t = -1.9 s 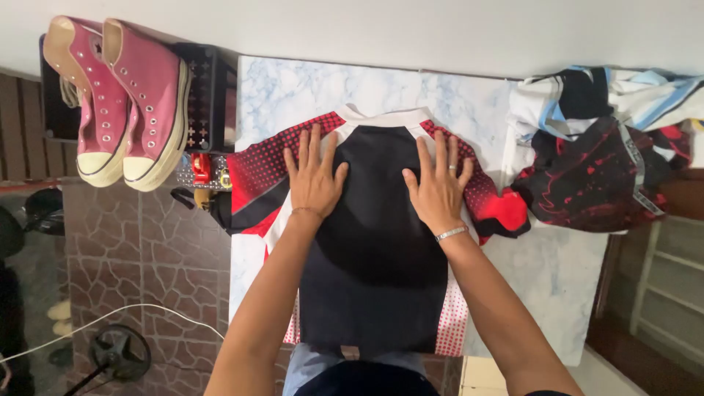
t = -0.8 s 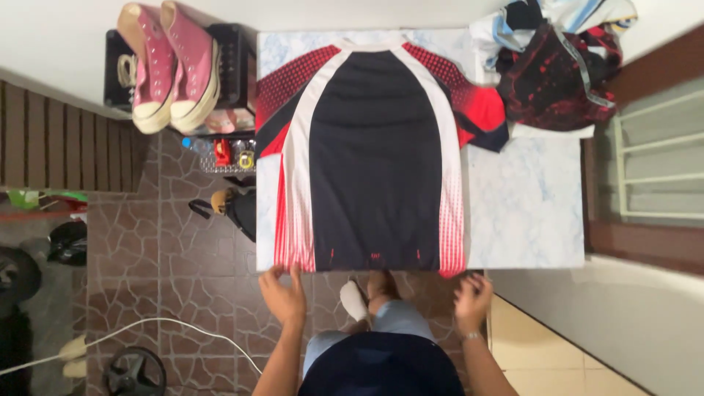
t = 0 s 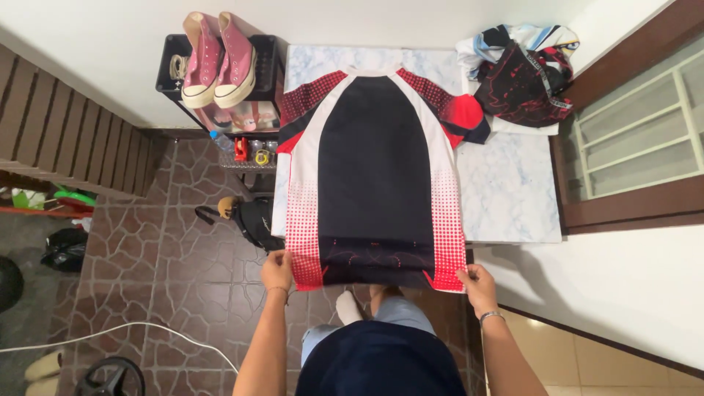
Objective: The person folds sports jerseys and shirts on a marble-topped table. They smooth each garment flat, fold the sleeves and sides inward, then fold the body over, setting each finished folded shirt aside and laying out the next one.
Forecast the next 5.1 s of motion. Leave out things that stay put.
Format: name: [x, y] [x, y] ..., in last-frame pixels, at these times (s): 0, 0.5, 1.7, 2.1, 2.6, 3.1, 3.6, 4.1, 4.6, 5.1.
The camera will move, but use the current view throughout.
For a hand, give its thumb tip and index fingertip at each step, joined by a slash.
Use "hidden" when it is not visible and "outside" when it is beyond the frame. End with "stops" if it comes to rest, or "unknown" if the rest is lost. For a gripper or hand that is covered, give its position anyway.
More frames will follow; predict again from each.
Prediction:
red, black and white jersey: [374, 176] [369, 168] [383, 167] [393, 165] [412, 178] [404, 174] [396, 175] [396, 175] [390, 171] [380, 167]
left hand: [290, 252]/[285, 252] [310, 225]/[304, 206] [275, 144]/[279, 146] [292, 114]/[285, 109] [383, 82]/[393, 71] [351, 72]/[356, 65] [344, 169]/[337, 171] [329, 173]/[326, 173] [328, 167]/[324, 170] [321, 166]/[315, 165]
right hand: [456, 269]/[459, 268] [419, 218]/[423, 202] [299, 229]/[316, 226] [315, 227]/[320, 227] [375, 230]/[377, 230] [370, 249]/[374, 248] [380, 249]/[389, 237] [383, 150]/[388, 145] [347, 84]/[350, 75] [326, 72]/[328, 67]

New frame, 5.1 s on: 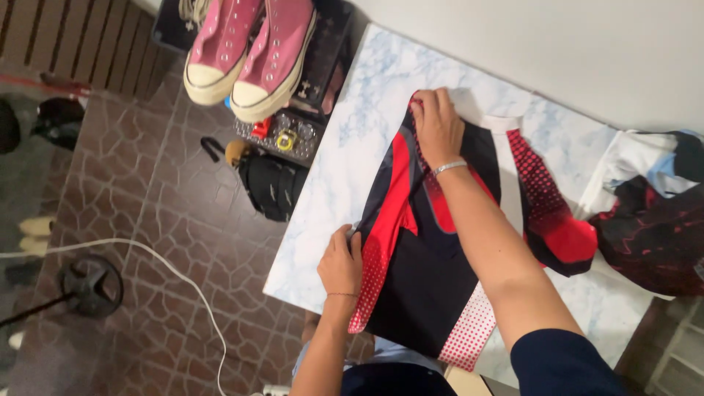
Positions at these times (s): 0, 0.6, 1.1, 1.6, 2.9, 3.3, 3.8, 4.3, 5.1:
red, black and white jersey: [431, 236] [435, 246] [438, 262] [439, 272] [459, 254] [459, 264] [464, 259] [466, 262] [452, 272]
left hand: [357, 234]/[349, 227] [338, 328]/[325, 315] [333, 319]/[333, 313] [330, 316]/[332, 314] [490, 274]/[489, 271] [484, 287]/[487, 277] [425, 214]/[405, 208] [425, 244]/[403, 232] [345, 320]/[335, 312]
right hand: [411, 102]/[416, 96] [374, 343]/[381, 351] [366, 343]/[362, 343] [357, 353]/[356, 340] [521, 220]/[520, 211] [536, 247]/[520, 238] [447, 160]/[448, 154] [425, 192]/[423, 165] [441, 138]/[423, 136]

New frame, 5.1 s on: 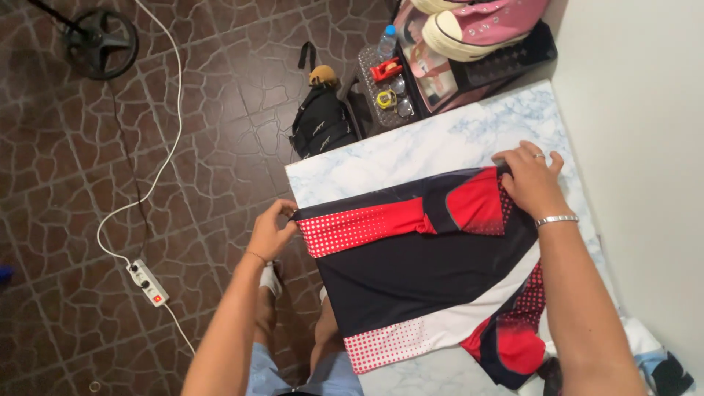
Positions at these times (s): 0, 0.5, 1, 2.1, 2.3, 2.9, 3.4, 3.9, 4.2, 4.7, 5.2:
red, black and white jersey: [424, 264] [413, 242] [417, 265] stops
left hand: [295, 222]/[293, 209] [289, 210]/[287, 199] [324, 213]/[299, 204] [141, 244]/[147, 229] [108, 237]/[126, 223] [55, 273]/[75, 256] [1, 328]/[18, 312] outside outside/[1, 371] outside outside/[17, 270]
right hand: [505, 178]/[496, 162] [508, 142]/[504, 136] [423, 181]/[443, 148] [317, 281]/[340, 257] [269, 263]/[287, 235] [201, 239]/[197, 205] [75, 227]/[43, 204] outside outside outside [113, 306]/[123, 295]

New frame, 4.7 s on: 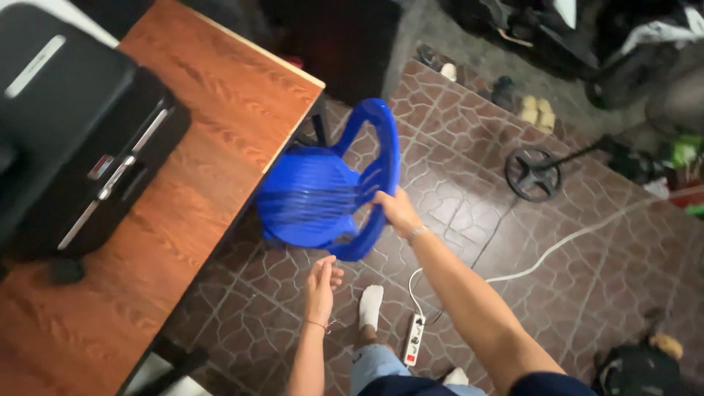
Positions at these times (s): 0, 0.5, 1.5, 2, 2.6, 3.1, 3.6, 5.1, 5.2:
blue plastic chair: [330, 192] [487, 286] outside outside outside outside hidden hidden hidden
left hand: [325, 263]/[335, 261] [451, 252]/[457, 260] outside outside outside outside outside outside outside
right hand: [375, 198]/[372, 196] [506, 349]/[503, 342] outside outside outside outside outside outside outside

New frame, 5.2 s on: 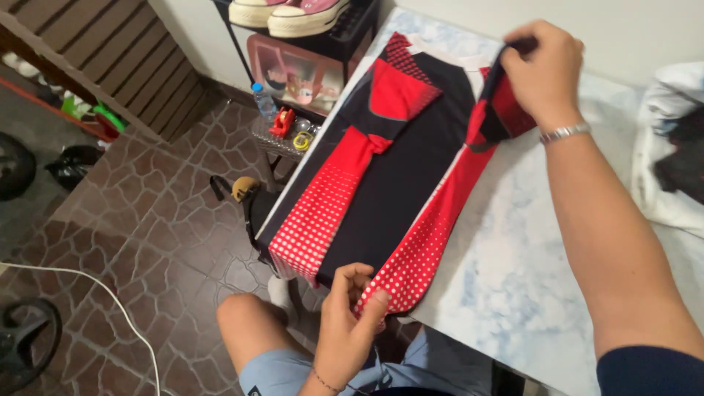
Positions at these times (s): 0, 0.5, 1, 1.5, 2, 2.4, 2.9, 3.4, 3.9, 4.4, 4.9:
red, black and white jersey: [391, 181] [376, 185] [371, 170] [373, 175] [371, 189] [378, 188] [378, 188] [367, 195] [369, 202] [373, 198] [373, 193]
left hand: [382, 295]/[372, 276] [321, 302]/[308, 285] [269, 262]/[250, 242] [278, 266]/[279, 260] [292, 306]/[298, 294] [289, 301]/[280, 279] [327, 134]/[321, 117] [348, 91]/[338, 86] [326, 99]/[334, 71] [339, 121]/[350, 104] [325, 134]/[335, 122]
right hand: [514, 50]/[511, 40] [377, 72]/[375, 53] [446, 222]/[449, 224] [372, 327]/[381, 310] [382, 330]/[400, 342] [387, 365]/[393, 341] [502, 126]/[497, 123] [463, 85]/[464, 82] [458, 98]/[454, 90] [355, 74]/[351, 66] [337, 85]/[329, 82]

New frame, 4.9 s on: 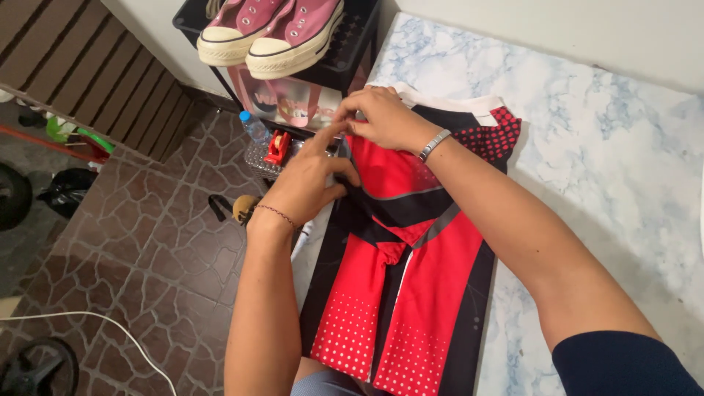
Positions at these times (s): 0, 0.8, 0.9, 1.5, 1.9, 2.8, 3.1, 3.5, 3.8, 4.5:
red, black and white jersey: [405, 253] [408, 257] [408, 256] [415, 249] [399, 249] [431, 214] [441, 224] [441, 224] [441, 224] [435, 247]
left hand: [344, 196]/[353, 182] [461, 248]/[465, 225] [457, 239]/[462, 227] [432, 214]/[440, 161] [375, 118]/[377, 87] [429, 46]/[431, 28] [385, 159]/[390, 138] [270, 359]/[264, 347] [335, 361]/[319, 333] [351, 392]/[351, 368]
right hand: [349, 125]/[339, 122] [499, 150]/[501, 150] [493, 155]/[501, 149] [444, 198]/[461, 150] [509, 121]/[519, 115] [518, 109]/[538, 86] [471, 165]/[487, 117] outside outside [456, 395]/[462, 386]

